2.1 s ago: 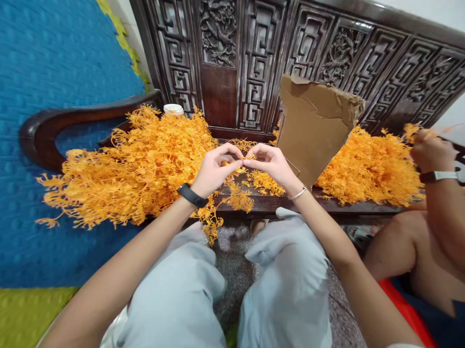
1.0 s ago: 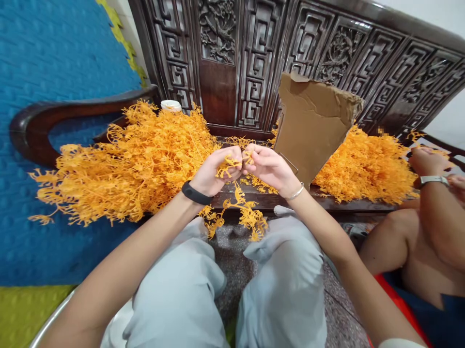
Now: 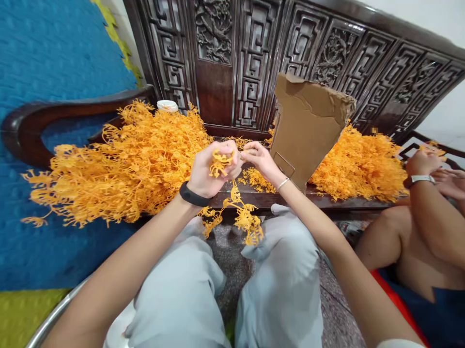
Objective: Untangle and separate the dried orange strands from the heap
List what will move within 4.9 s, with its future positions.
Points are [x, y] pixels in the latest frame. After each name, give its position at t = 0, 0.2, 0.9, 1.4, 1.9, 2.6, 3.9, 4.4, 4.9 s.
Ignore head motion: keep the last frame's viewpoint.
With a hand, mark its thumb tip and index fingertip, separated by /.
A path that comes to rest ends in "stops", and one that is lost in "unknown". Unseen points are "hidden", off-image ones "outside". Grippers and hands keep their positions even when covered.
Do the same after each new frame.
orange branching sprig: [231, 197] [231, 196] [224, 191] [224, 191] [226, 193] [223, 193] [225, 194] [233, 198] [231, 194]
left hand: [235, 138]/[231, 161] [231, 142]/[237, 158] [246, 165]/[236, 154] [250, 168]/[233, 162] [248, 154]/[240, 167] [244, 156]/[241, 158] [244, 147]/[235, 172] [250, 154]/[229, 172] [244, 144]/[222, 167]
right hand: [243, 154]/[245, 151] [249, 167]/[251, 166] [255, 152]/[253, 155] [242, 159]/[241, 155] [249, 150]/[250, 152] [236, 164]/[243, 154] [250, 163]/[250, 164] [251, 161]/[251, 164] [250, 156]/[255, 158]

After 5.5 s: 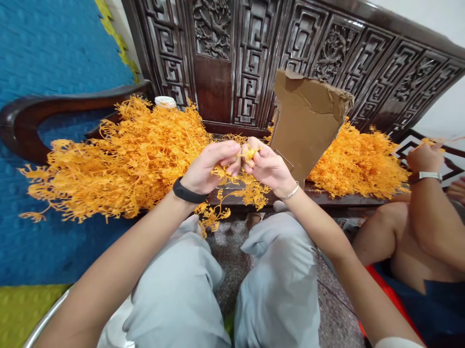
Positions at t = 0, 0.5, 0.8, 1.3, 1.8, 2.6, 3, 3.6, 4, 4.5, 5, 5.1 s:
orange branching sprig: [230, 189] [224, 193] [227, 196] [223, 191] [225, 188] [218, 190] [220, 190] [224, 189] [225, 193] [220, 191] stops
left hand: [245, 144]/[222, 165] [226, 138]/[204, 166] [254, 157]/[232, 178] [251, 154]/[238, 174] [251, 148]/[246, 160] [240, 142]/[236, 152] [240, 143]/[236, 153] [239, 141]/[235, 153] [241, 150]/[232, 160] [238, 148]/[232, 161] [238, 146]/[233, 159] [239, 145]/[234, 159]
right hand: [251, 157]/[256, 157] [277, 152]/[268, 153] [262, 138]/[259, 133] [265, 171]/[261, 170] [265, 162]/[265, 155] [238, 159]/[243, 160] [242, 155]/[245, 156] [245, 150]/[249, 152] [241, 153]/[246, 155] [234, 158]/[237, 153] [238, 156]/[238, 159] [240, 155]/[241, 158]

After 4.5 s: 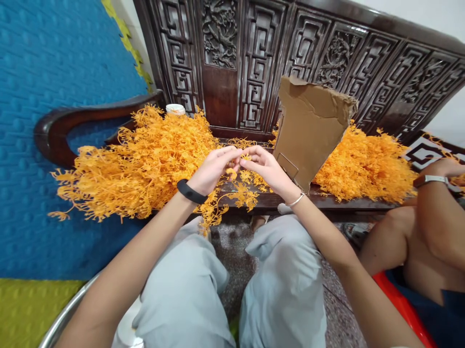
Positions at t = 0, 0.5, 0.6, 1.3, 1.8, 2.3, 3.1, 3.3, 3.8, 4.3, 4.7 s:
orange branching sprig: [228, 192] [228, 191] [228, 191] [232, 197] [230, 205] [232, 201] [231, 201] [228, 198] [231, 192] [225, 188] [225, 189]
left hand: [245, 153]/[239, 164] [245, 150]/[241, 163] [247, 149]/[242, 162] [236, 130]/[228, 164] [215, 125]/[221, 158] [248, 143]/[237, 171] [245, 144]/[242, 164] [243, 144]/[245, 162] [235, 139]/[237, 158] [229, 140]/[235, 157] [226, 140]/[232, 159]
right hand: [241, 161]/[244, 156] [245, 159]/[245, 162] [247, 158]/[247, 161] [250, 158]/[258, 164] [264, 158]/[268, 161] [261, 156]/[263, 159] [278, 176]/[275, 173] [276, 175]/[272, 172] [268, 155]/[266, 160] [244, 156]/[248, 163] [241, 160]/[244, 164]

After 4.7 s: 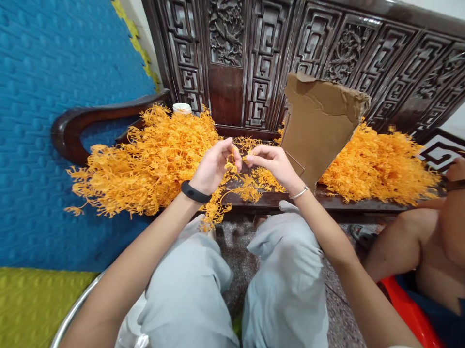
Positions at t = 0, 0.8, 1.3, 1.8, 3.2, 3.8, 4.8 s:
orange branching sprig: [230, 188] [238, 195] [236, 201] [238, 209] [227, 188] stops
left hand: [232, 139]/[238, 158] [229, 132]/[223, 159] [224, 132]/[215, 165] [221, 128]/[219, 168] [249, 156]/[252, 153] [251, 155]/[248, 148] [256, 158]/[245, 158]
right hand: [247, 159]/[250, 163] [251, 153]/[256, 162] [252, 158]/[255, 164] [265, 132]/[259, 150] [282, 163]/[282, 164] [250, 158]/[248, 159] [245, 171]/[249, 170]

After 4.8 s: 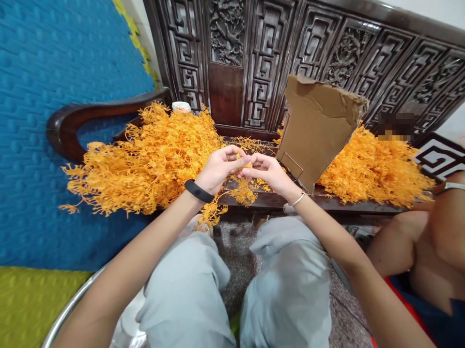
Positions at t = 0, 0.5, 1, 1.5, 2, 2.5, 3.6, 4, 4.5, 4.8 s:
orange branching sprig: [230, 189] [233, 191] [234, 195] [238, 200] [235, 202] [233, 205] [225, 199] [227, 194] [237, 193] [232, 186]
left hand: [256, 159]/[244, 159] [248, 141]/[248, 160] [245, 140]/[237, 165] [237, 132]/[223, 167] [237, 132]/[223, 172] [219, 126]/[215, 172] [209, 128]/[205, 167] [218, 124]/[227, 158] [228, 126]/[242, 152] [229, 129]/[247, 143]
right hand: [244, 172]/[249, 170] [250, 168]/[251, 166] [250, 167]/[256, 172] [249, 165]/[255, 170] [253, 175]/[258, 177] [254, 178]/[257, 178] [254, 165]/[255, 165] [277, 164]/[276, 165] [275, 163]/[274, 162] [256, 162]/[248, 172]

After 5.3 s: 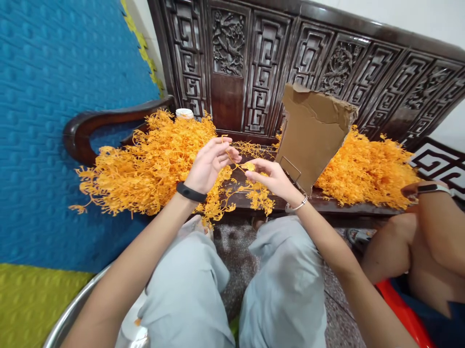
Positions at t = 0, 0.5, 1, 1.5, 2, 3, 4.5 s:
orange branching sprig: [234, 188] [229, 187] [230, 194] [232, 202] [228, 210] [226, 209] [234, 200]
left hand: [229, 144]/[230, 141] [244, 158]/[241, 143] [256, 174]/[259, 176] [257, 192]/[256, 196] [251, 186]/[251, 188] [245, 172]/[231, 186] [258, 173]/[249, 184]
right hand: [246, 174]/[243, 170] [243, 171]/[244, 165] [249, 175]/[256, 170] [257, 198]/[260, 194] [252, 187]/[253, 187] [252, 171]/[253, 178] [266, 150]/[268, 151]

